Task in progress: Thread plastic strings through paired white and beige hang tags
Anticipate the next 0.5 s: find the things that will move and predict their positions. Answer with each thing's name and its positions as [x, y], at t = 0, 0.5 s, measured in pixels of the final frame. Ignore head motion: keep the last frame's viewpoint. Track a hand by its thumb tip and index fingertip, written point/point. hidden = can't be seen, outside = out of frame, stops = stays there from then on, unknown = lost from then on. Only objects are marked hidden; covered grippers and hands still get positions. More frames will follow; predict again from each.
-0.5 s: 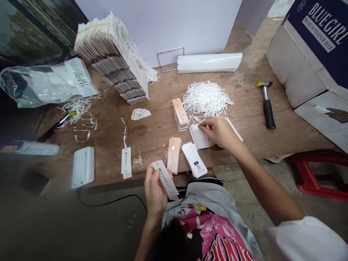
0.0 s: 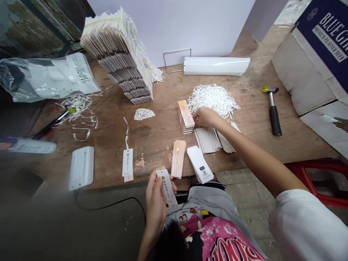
right hand: [197, 126]/[194, 125] [208, 118]/[210, 119]

